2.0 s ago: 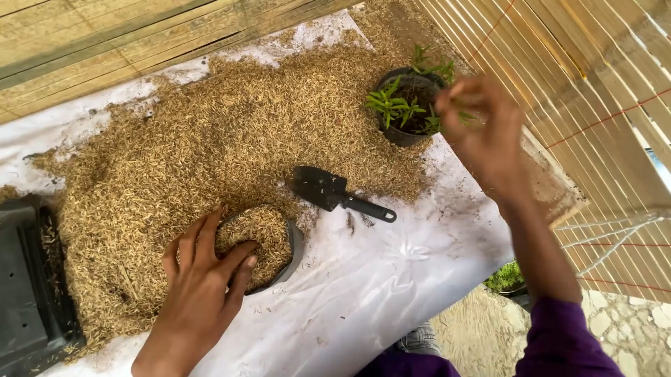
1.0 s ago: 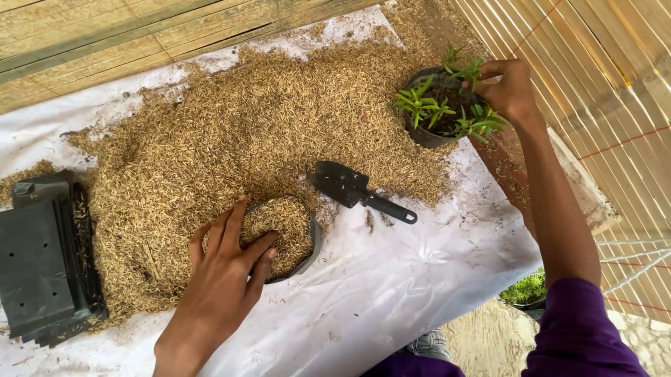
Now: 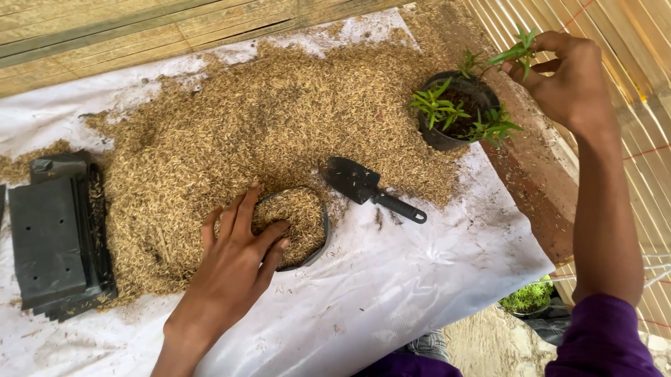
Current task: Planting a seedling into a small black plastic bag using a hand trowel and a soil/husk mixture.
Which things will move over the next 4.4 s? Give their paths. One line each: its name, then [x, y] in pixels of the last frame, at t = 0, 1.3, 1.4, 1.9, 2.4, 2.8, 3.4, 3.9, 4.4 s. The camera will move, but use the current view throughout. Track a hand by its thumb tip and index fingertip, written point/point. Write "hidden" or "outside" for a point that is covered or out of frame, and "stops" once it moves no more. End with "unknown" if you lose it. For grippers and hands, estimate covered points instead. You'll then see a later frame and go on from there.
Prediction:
black hand trowel: [371, 191] [371, 191] [371, 191] [371, 191] [366, 199] [327, 164] [327, 170] [350, 167] [351, 197]
small green seedling: [518, 51] [253, 226] [258, 226] [256, 221] [257, 220] [259, 228] [268, 231] [254, 224] [254, 222]
left hand: [283, 247]/[288, 227] [259, 229]/[264, 216] [267, 230]/[272, 219] [265, 230]/[271, 233] [259, 231]/[269, 226] [261, 234]/[270, 229] [267, 232]/[276, 232] [264, 228]/[270, 228] [273, 229]/[271, 212]
right hand: [504, 67]/[509, 62] [293, 223]/[270, 212] [296, 223]/[271, 207] [393, 211]/[384, 184] [389, 215]/[367, 199] [337, 166]/[338, 155] [351, 170]/[340, 167] [389, 170]/[373, 162] [387, 211]/[380, 195]

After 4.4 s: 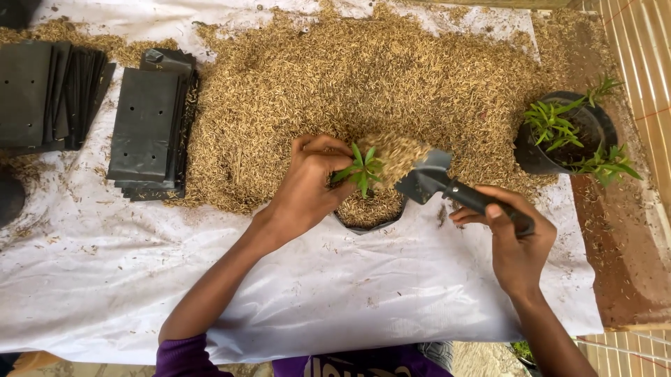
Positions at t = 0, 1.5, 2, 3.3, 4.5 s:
black hand trowel: [442, 182] [516, 248] [502, 192] [435, 133] [444, 126]
left hand: [360, 186]/[362, 169] [367, 186]/[369, 173] [356, 184]/[363, 183] [355, 185]/[363, 146] [361, 192]/[368, 164]
right hand: [489, 207]/[479, 189] [572, 265]/[552, 269] [541, 207]/[527, 203] [487, 125]/[477, 117] [506, 109]/[495, 105]

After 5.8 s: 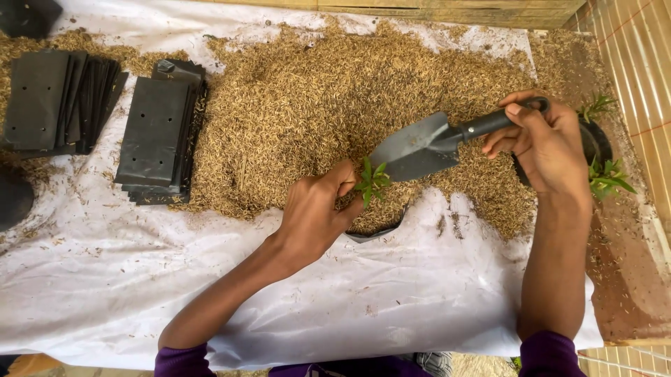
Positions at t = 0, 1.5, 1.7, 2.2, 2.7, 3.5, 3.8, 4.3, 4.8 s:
black hand trowel: [454, 136] [396, 114] [395, 113] [390, 126] [395, 125] [402, 123] [421, 120] [419, 136] [416, 131]
left hand: [356, 196]/[344, 201] [352, 195]/[345, 174] [351, 189]/[339, 158] [354, 189]/[338, 154] [358, 200]/[343, 156] [358, 190]/[344, 154] [358, 188]/[345, 153] [354, 191]/[347, 155] [350, 193]/[347, 161]
right hand: [507, 110]/[498, 109] [425, 74]/[423, 75] [422, 74]/[423, 75] [413, 89]/[412, 89] [418, 85]/[417, 83] [428, 82]/[427, 83] [441, 77]/[442, 80] [435, 92]/[434, 98] [441, 90]/[435, 89]

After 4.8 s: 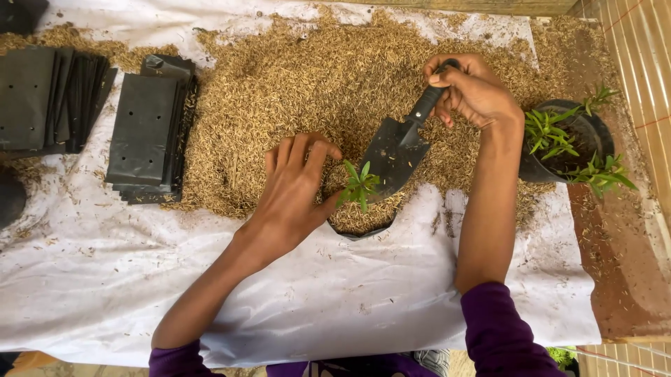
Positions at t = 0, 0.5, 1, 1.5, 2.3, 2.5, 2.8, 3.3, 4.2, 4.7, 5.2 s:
black hand trowel: [410, 128] [398, 120] [387, 119] [380, 118] [439, 85] [455, 90] [437, 110] [450, 105] [464, 133] [482, 121] [489, 113]
left hand: [341, 193]/[337, 160] [326, 176]/[330, 156] [336, 171]/[327, 164] [332, 173]/[322, 163] [327, 163]/[332, 169] [334, 170]/[335, 190] [336, 172]/[342, 178] [333, 168]/[344, 173] [341, 169]/[349, 154] [353, 162]/[364, 162] [384, 171]/[385, 167]
right hand: [436, 85]/[429, 84] [427, 77]/[428, 78] [417, 78]/[414, 77] [414, 80]/[407, 78] [498, 33]/[497, 43] [522, 34]/[517, 45] [487, 59]/[480, 66] [512, 71]/[503, 70] [526, 123]/[529, 103] [541, 116]/[552, 93] [549, 109]/[562, 85]

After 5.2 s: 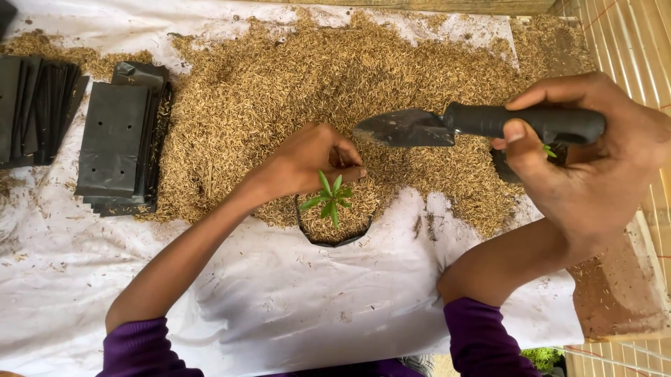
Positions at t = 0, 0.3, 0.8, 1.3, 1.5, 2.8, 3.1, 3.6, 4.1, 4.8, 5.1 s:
black hand trowel: [453, 123] [448, 126] [448, 135] [456, 116] [484, 110] [424, 105] [411, 118] [406, 124] [421, 113] [421, 116] [409, 118]
left hand: [359, 178]/[361, 175] [352, 182]/[353, 185] [319, 185]/[331, 177] [311, 180]/[326, 174] [311, 179]/[331, 176] [312, 179]/[321, 169] [311, 177]/[314, 175] [302, 175]/[309, 181] [323, 172]/[323, 178] [323, 167]/[319, 177] [313, 171]/[306, 185]
right hand: [510, 119]/[524, 94] [504, 120]/[514, 95] [507, 126]/[516, 102] [521, 76]/[517, 83] [534, 75]/[528, 88] [477, 65]/[467, 72] [459, 74]/[451, 82] [455, 79]/[446, 86] [475, 70]/[466, 76] [476, 72]/[469, 76] [461, 77]/[452, 78]

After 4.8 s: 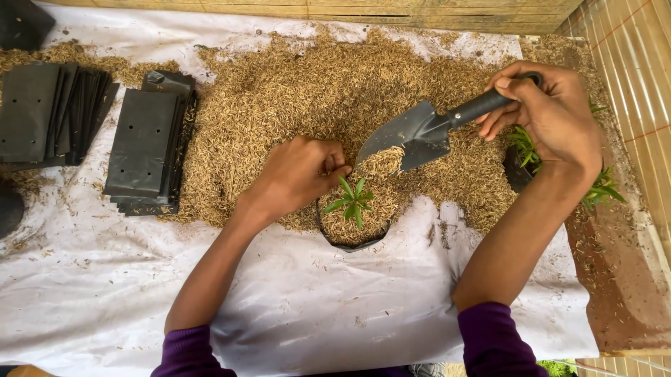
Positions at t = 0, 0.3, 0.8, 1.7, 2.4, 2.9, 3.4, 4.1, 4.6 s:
black hand trowel: [441, 125] [429, 126] [416, 123] [400, 120] [426, 117] [429, 125] [403, 130] [401, 138] [421, 143]
left hand: [345, 172]/[341, 181] [336, 175]/[328, 189] [326, 180]/[319, 186] [312, 177]/[318, 173] [306, 200]/[341, 198] [306, 197]/[340, 190] [302, 199]/[308, 196] [303, 204]/[308, 201] [305, 208]/[296, 209]
right hand: [495, 84]/[488, 88] [481, 89]/[472, 90] [471, 88]/[460, 88] [459, 101]/[446, 87] [477, 80]/[466, 82] [470, 86]/[463, 88] [445, 90]/[431, 93] [441, 100]/[427, 104] [457, 103]/[446, 107]

